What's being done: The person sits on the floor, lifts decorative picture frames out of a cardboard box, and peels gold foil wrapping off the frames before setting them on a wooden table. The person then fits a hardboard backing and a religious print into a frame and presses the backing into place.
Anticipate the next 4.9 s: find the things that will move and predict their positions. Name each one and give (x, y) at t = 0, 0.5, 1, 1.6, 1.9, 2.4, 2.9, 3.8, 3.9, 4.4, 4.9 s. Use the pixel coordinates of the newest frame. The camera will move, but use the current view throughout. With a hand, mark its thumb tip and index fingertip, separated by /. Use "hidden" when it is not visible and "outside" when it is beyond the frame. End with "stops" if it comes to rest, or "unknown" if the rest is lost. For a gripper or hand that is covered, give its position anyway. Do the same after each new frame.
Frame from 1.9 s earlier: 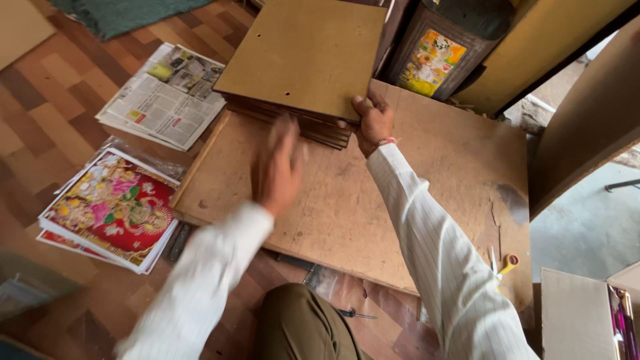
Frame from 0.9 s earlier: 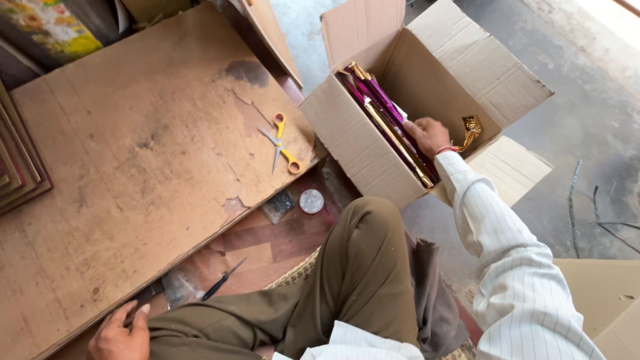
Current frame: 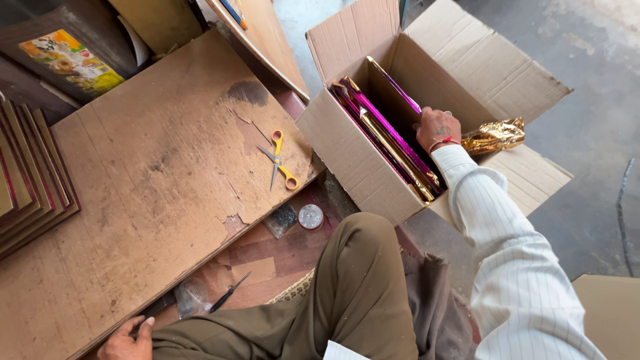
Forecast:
pink and gold picture frame: (405, 108) (463, 70) (311, 138) (279, 176) (278, 173) (222, 201) (242, 213) (182, 228) (162, 223) (150, 245) (172, 251)
gold foil strip: hidden hidden hidden hidden (395, 140) (409, 150) hidden hidden hidden hidden hidden
gold foil strip: hidden hidden hidden hidden hidden (248, 41) (283, 69) (337, 141) (386, 121) (388, 138) hidden
left hand: (153, 312)/(142, 312) (235, 240)/(230, 229) (253, 203)/(252, 176) (220, 240)/(225, 221) (219, 235)/(239, 225) (204, 283)/(252, 261) (233, 278)/(266, 264) (222, 285)/(249, 273) (214, 284)/(240, 271) (228, 286)/(247, 276) (228, 288)/(244, 273)
right hand: (413, 124)/(424, 119) (506, 43)/(524, 35) (415, 129)/(409, 113) (370, 140)/(364, 151) (413, 114)/(410, 118) (385, 122)/(396, 106) (287, 84)/(278, 47) (413, 104)/(411, 100) (464, 84)/(455, 83) (314, 159)/(321, 101) (294, 191)/(286, 184)

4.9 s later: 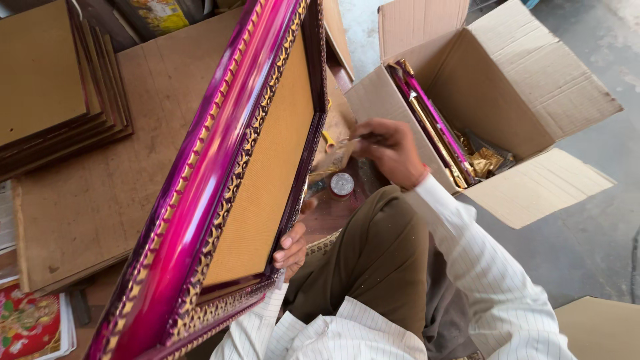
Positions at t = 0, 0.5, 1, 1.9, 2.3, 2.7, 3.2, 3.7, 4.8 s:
pink and gold picture frame: (240, 180) (330, 151) (240, 160) (250, 124) (191, 116) (126, 100) (49, 61) (63, 68) (63, 68)
gold foil strip: (335, 155) (411, 271) (492, 144) hidden hidden hidden hidden hidden hidden
left hand: (281, 223)/(298, 212) (282, 206)/(295, 194) (233, 228)/(244, 214) (221, 215)/(220, 206) (127, 204)/(133, 189) outside/(7, 159) outside outside (175, 242)/(163, 240)
right hand: (356, 150)/(352, 141) (450, 269)/(439, 267) (542, 100)/(538, 103) (330, 176)/(328, 157) (218, 130)/(209, 125) (167, 88)/(166, 105) (50, 71)/(53, 79) (183, 132)/(188, 117) (469, 129)/(473, 124)

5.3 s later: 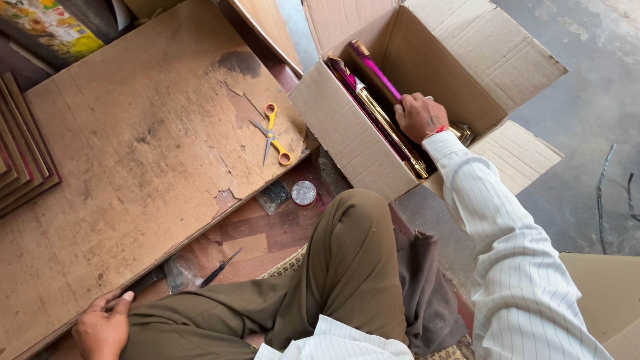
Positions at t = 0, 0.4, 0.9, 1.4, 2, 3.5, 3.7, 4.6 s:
pink and gold picture frame: (390, 90) (406, 87) (498, 37) (281, 66) (270, 186) (169, 133) (167, 133) (182, 135)
gold foil strip: hidden hidden hidden (309, 139) (384, 212) (422, 190) (439, 214) (440, 73)
gold foil strip: hidden hidden hidden (201, 115) (169, 231) (147, 224) (144, 229) (154, 235)
left hand: (131, 288)/(118, 289) (132, 281)/(121, 280) (351, 204)/(332, 161) (260, 153)/(251, 148) (204, 231)/(201, 222) (157, 204)/(152, 203) (154, 210)/(149, 207) (170, 219)/(166, 210)
right hand: (394, 107)/(404, 105) (417, 95)/(430, 88) outside (457, 24)/outside (360, 25)/(359, 19) (435, 113)/(434, 86) (383, 163)/(378, 125) (407, 97)/(416, 88)

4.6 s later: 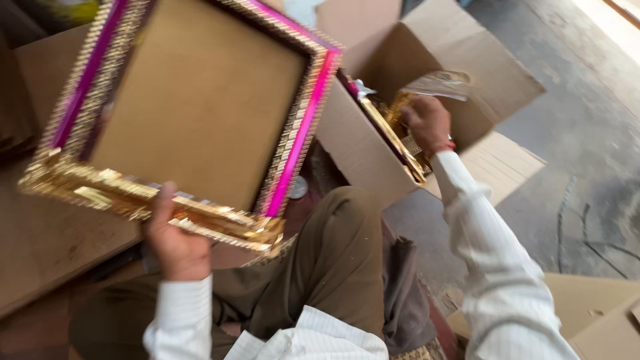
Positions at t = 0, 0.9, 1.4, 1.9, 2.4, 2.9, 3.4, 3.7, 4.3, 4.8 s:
pink and gold picture frame: (190, 110) (172, 166) (127, 156) (115, 138) (105, 135) outside outside outside outside outside
gold foil strip: (430, 90) (370, 76) stops
gold foil strip: (150, 203) (258, 247) (298, 207) (412, 131) hidden hidden hidden hidden hidden hidden
left hand: (168, 189)/(164, 181) (143, 224)/(134, 221) (141, 209)/(126, 200) (124, 201)/(112, 201) (145, 189)/(131, 182) (81, 190)/outside (116, 265)/(116, 266) (108, 263)/(108, 267) (107, 272)/(108, 272) (112, 275)/(105, 281)
right hand: (400, 107)/(408, 100) (314, 154)/(303, 138) (382, 148)/(376, 153) (410, 118)/(419, 109) (283, 205)/(272, 155) (113, 88)/(107, 64) outside outside (313, 111)/(315, 102) (377, 137)/(382, 135)

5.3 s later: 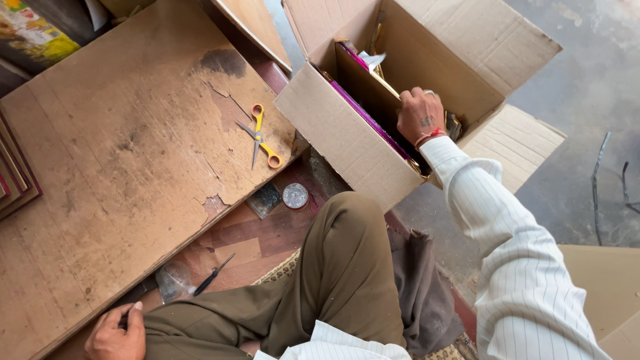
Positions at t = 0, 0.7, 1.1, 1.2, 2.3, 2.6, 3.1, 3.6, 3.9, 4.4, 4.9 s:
pink and gold picture frame: (382, 98) (465, 50) (389, 86) (369, 95) (263, 230) (190, 215) (209, 185) (212, 245) (138, 230) (107, 228) (59, 238)
gold foil strip: hidden hidden hidden hidden (359, 170) (414, 153) stops
gold foil strip: hidden hidden hidden hidden (199, 302) (144, 298) (184, 280) (257, 335) (232, 281) (266, 250) (192, 275)
left hand: (136, 304)/(131, 308) (189, 251)/(182, 244) (385, 188)/(360, 134) (354, 162)/(339, 129) (206, 280)/(202, 265) (161, 279)/(151, 267) (190, 272)/(178, 250) (173, 304)/(173, 297) (143, 300)/(131, 293) (147, 296)/(126, 278) (119, 285)/(93, 269)
right hand: (397, 112)/(404, 102) (507, 11)/outside outside (432, 4)/(417, 17) (384, 57)/(378, 59) outside/(540, 18) (297, 167)/(301, 152) (254, 176)/(251, 152) (293, 202)/(288, 180) (333, 173)/(331, 171) (338, 171)/(344, 108)

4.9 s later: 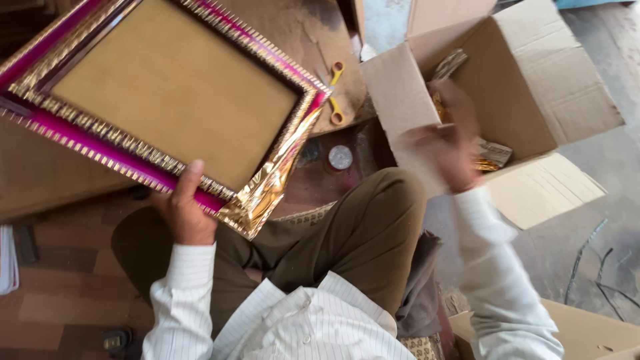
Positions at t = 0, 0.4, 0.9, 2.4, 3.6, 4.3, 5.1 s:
pink and gold picture frame: (165, 100) (211, 106) (138, 118) outside hidden hidden hidden
gold foil strip: (272, 180) (285, 184) (499, 87) hidden (549, 102) stops
left hand: (198, 164)/(175, 142) (208, 155)/(200, 147) (169, 170)/(153, 154) (190, 181)/(194, 184) (234, 126)/(232, 122) (231, 129)/(225, 126) (251, 192)/(249, 184)
right hand: (416, 146)/(443, 96) (294, 177)/(285, 169) (482, 104)/(494, 97) outside (378, 70)/(375, 42) outside (437, 122)/(440, 119)

